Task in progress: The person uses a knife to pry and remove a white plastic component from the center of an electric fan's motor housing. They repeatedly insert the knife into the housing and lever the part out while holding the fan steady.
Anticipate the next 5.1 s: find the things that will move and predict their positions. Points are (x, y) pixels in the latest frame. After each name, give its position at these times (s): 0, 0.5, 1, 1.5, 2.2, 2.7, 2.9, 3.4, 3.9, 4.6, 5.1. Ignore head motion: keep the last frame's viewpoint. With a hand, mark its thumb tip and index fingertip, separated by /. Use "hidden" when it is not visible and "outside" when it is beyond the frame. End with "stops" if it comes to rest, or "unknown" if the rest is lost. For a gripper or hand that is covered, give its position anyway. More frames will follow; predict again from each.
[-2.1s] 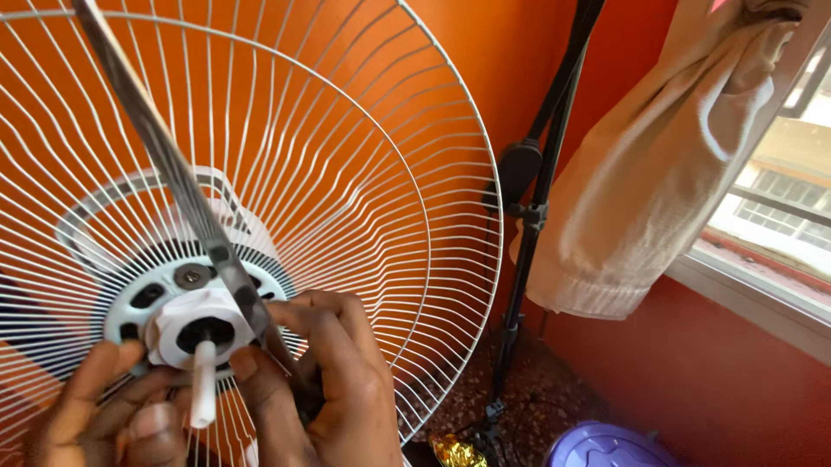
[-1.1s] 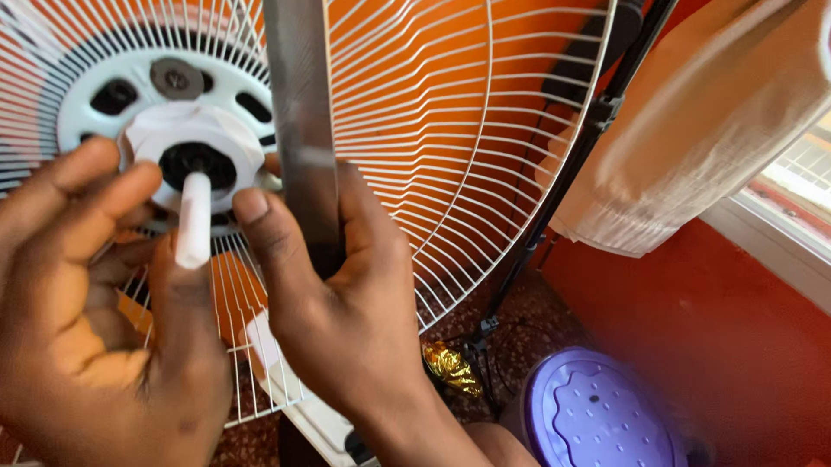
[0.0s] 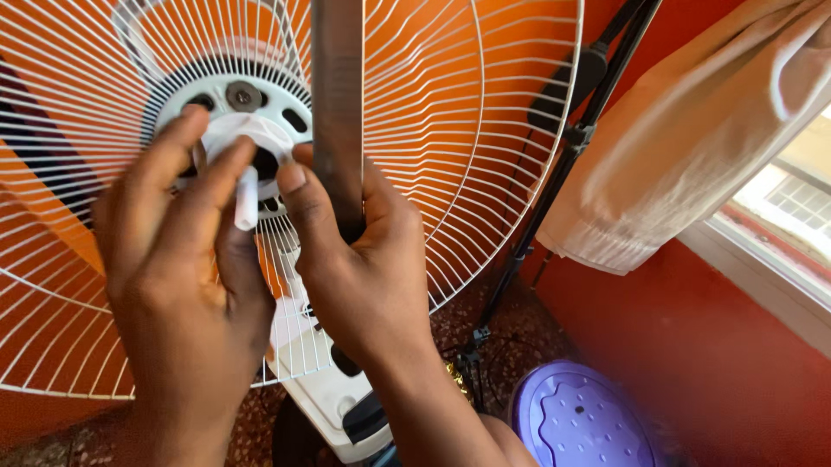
large kitchen knife: (338, 123) (341, 104) (357, 127) (334, 101) (362, 116) (352, 123) (359, 120) (362, 113) (351, 120) (344, 128) (349, 133)
white plastic lock nut: (253, 149) (238, 147) (257, 156) (240, 154) (233, 158) stops
white plastic shaft sleeve: (247, 198) (247, 198) (247, 198) (247, 198) (232, 207) (202, 220) (214, 195) (209, 203) (233, 177) (237, 192) (234, 193)
left hand: (237, 207)/(238, 141) (245, 221)/(216, 166) (234, 223)/(235, 142) (215, 214)/(179, 154) (257, 213)/(214, 187) (223, 193)/(215, 246) (224, 208)/(256, 243) (184, 203)/(213, 227) (247, 209)/(226, 255) (196, 203)/(233, 243) (218, 212)/(250, 268)
right hand: (285, 172)/(293, 162) (290, 171)/(285, 147) (301, 183)/(302, 172) (293, 173)/(279, 161) (324, 176)/(308, 162) (315, 183)/(299, 170) (322, 178)/(306, 167) (324, 179)/(310, 166) (312, 182)/(298, 166) (304, 185)/(291, 176) (308, 195)/(298, 187)

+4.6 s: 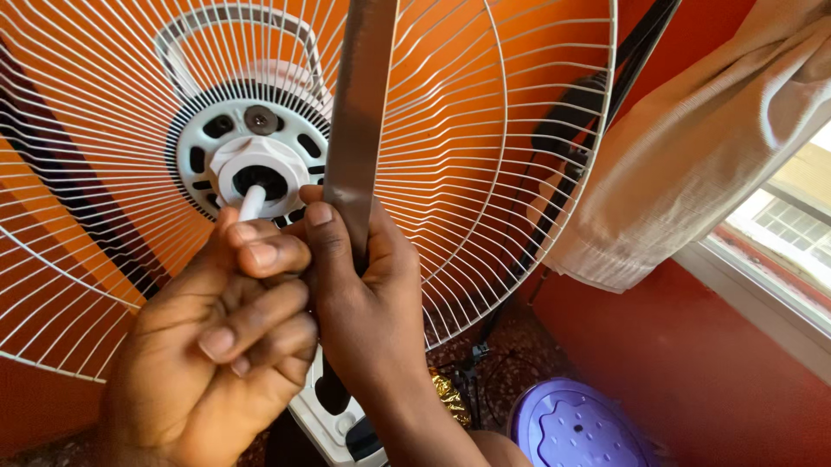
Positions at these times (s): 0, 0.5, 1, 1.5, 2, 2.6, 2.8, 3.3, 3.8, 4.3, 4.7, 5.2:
large kitchen knife: (353, 149) (358, 154) (373, 142) (368, 147) (366, 148) (349, 149) (349, 151) (342, 152) (354, 155) (336, 154) stops
white plastic shaft sleeve: (251, 206) (247, 207) (240, 198) (229, 219) (217, 222) (210, 216) (217, 203) (207, 215) (214, 212) (213, 207) (197, 215) (183, 217)
left hand: (212, 217)/(245, 255) (231, 225)/(259, 279) (245, 215)/(251, 273) (183, 208)/(247, 262) (177, 216)/(218, 254) (163, 200)/(206, 249) (195, 213)/(212, 260) (172, 216)/(209, 253) (186, 210)/(218, 268) (187, 222)/(227, 273) (151, 209)/(200, 273) (147, 220)/(179, 252)
right hand: (315, 202)/(301, 193) (317, 211)/(307, 202) (336, 196)/(320, 191) (336, 201)/(323, 200) (341, 195)/(327, 203) (331, 201)/(325, 199) (337, 207)/(330, 213) (334, 209)/(337, 213) (339, 206)/(340, 216) (334, 217)/(336, 223) (337, 214)/(341, 231) (335, 218)/(342, 231)

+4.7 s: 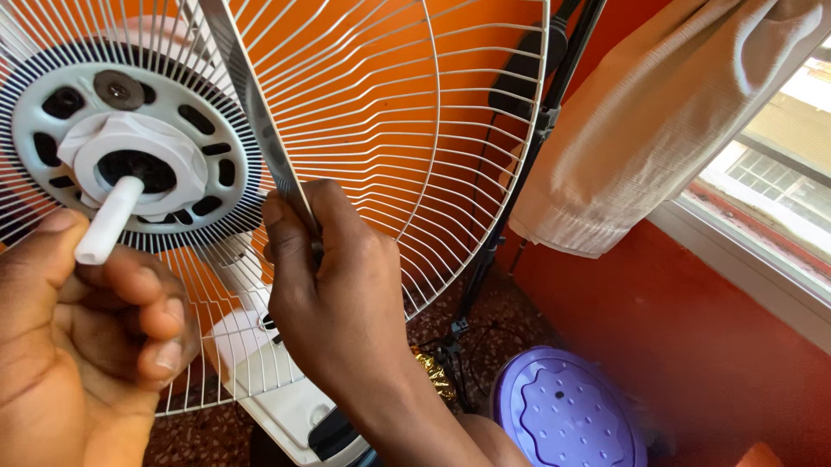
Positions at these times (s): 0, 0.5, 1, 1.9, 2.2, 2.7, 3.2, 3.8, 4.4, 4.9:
large kitchen knife: (266, 136) (264, 141) (259, 140) (247, 145) (250, 146) (259, 150) (248, 156) (248, 158) (248, 155) (242, 152)
white plastic shaft sleeve: (110, 221) (99, 224) (94, 227) (97, 218) (89, 226) (91, 225) (121, 195) (116, 229) (109, 219) (77, 225)
left hand: (44, 218)/(121, 286) (48, 231)/(97, 264) (57, 220)/(105, 274) (85, 233)/(105, 260) (27, 221)/(92, 283) (51, 217)/(94, 302) (125, 234)/(104, 268) (70, 206)/(125, 286) (153, 225)/(120, 276) (39, 207)/(90, 279)
right hand: (269, 207)/(280, 225) (269, 211)/(282, 225) (263, 211)/(275, 231) (257, 219)/(269, 231) (262, 218)/(272, 231) (254, 209)/(270, 227) (251, 223)/(264, 243) (250, 226)/(264, 239) (245, 212)/(263, 233) (249, 215)/(263, 228)

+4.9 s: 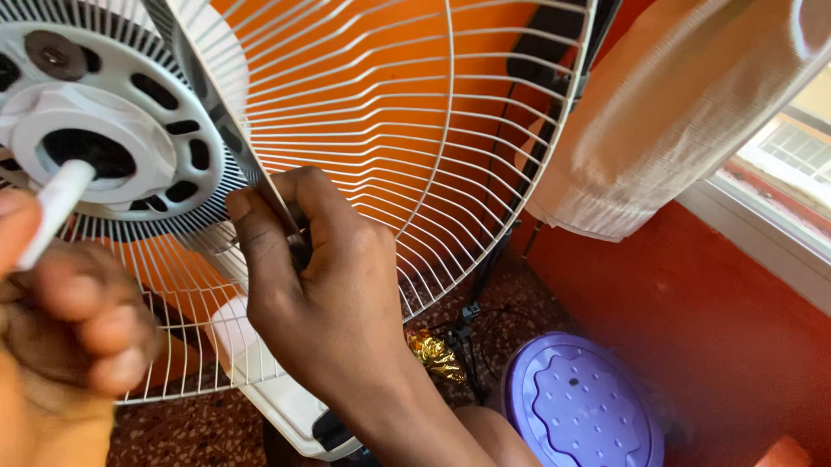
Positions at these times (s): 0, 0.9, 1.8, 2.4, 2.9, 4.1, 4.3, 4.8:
white plastic shaft sleeve: (55, 210) (71, 188) (80, 201) (83, 174) (55, 204) stops
left hand: (12, 190)/(70, 269) (13, 198)/(81, 240) outside/(104, 253) (60, 207)/(102, 280) (4, 200)/(35, 315) outside/(94, 296) outside/(46, 311) outside/(104, 264)

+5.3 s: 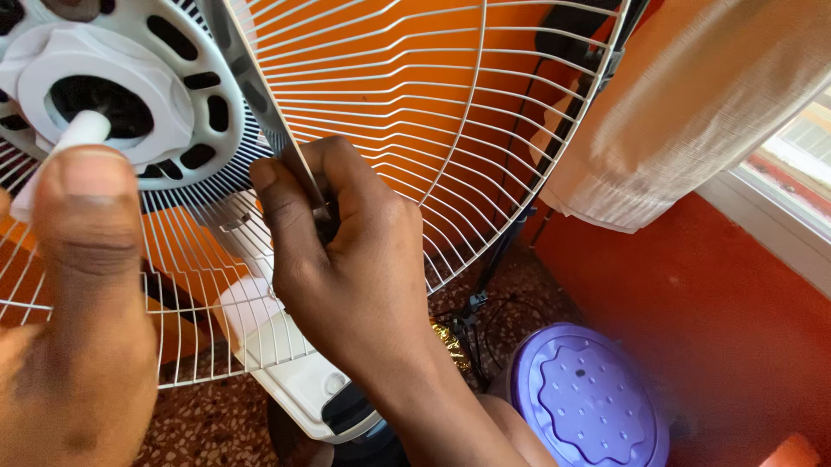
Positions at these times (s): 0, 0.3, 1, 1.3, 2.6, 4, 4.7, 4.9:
large kitchen knife: (264, 106) (259, 109) (262, 108) (262, 110) (251, 101) (310, 76) (292, 48) (285, 39)
white plastic lock nut: (97, 96) (103, 100) (103, 92) (106, 91) (128, 132) (134, 107) (97, 60) (91, 29)
white wire fan grille: (92, 71) (92, 71) (92, 71) (92, 71) (115, 69) outside stops
left hand: (136, 192)/(129, 184) (171, 215)/(77, 135) (144, 171)/(118, 156) (143, 174)/(84, 162) (147, 177)/(59, 118) (141, 151)/(94, 83) (135, 92)/(103, 8) (128, 87)/outside
right hand: (262, 174)/(273, 190) (263, 178)/(272, 189) (257, 172)/(273, 190) (258, 175)/(273, 190) (256, 170)/(271, 187) (221, 146)/(229, 158) (212, 127)/(244, 150) (211, 95)/(237, 140)

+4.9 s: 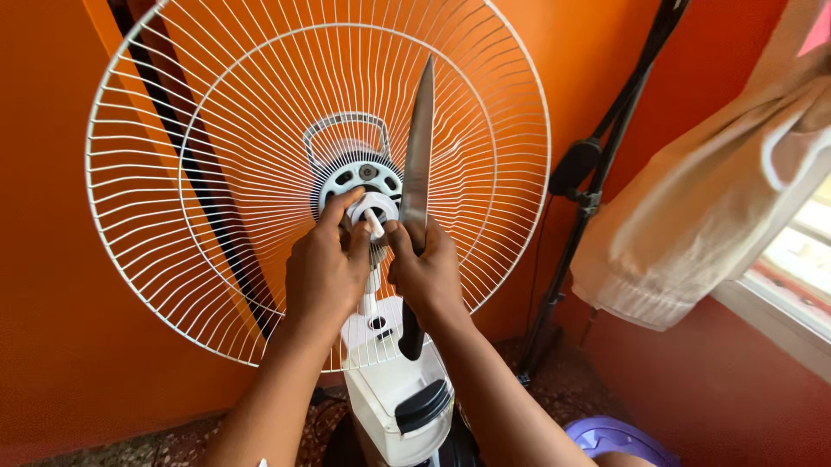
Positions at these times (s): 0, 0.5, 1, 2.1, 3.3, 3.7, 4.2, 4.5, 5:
large kitchen knife: (414, 205) (417, 217) (429, 242) outside outside outside outside (414, 25) (412, 10)
white plastic lock nut: (373, 213) (374, 222) (374, 229) (368, 231) (370, 226) (368, 232) stops
white wire fan grille: (361, 195) (370, 209) (370, 218) (371, 223) (377, 215) (371, 220) (368, 228) stops
left hand: (370, 225)/(360, 196) (362, 232)/(357, 194) (371, 224)/(369, 209) (362, 236)/(345, 236) (379, 262)/(389, 225) (371, 259)/(350, 237) (372, 265)/(385, 220) (379, 265)/(389, 242) (384, 261)/(374, 226)
right hand: (388, 225)/(391, 240) (387, 230)/(393, 232) (392, 241)/(402, 248) (368, 16)/outside (409, 5)/(429, 10) (410, 12)/(428, 9) (408, 22)/(425, 19) (413, 26)/(420, 16) (415, 31)/outside

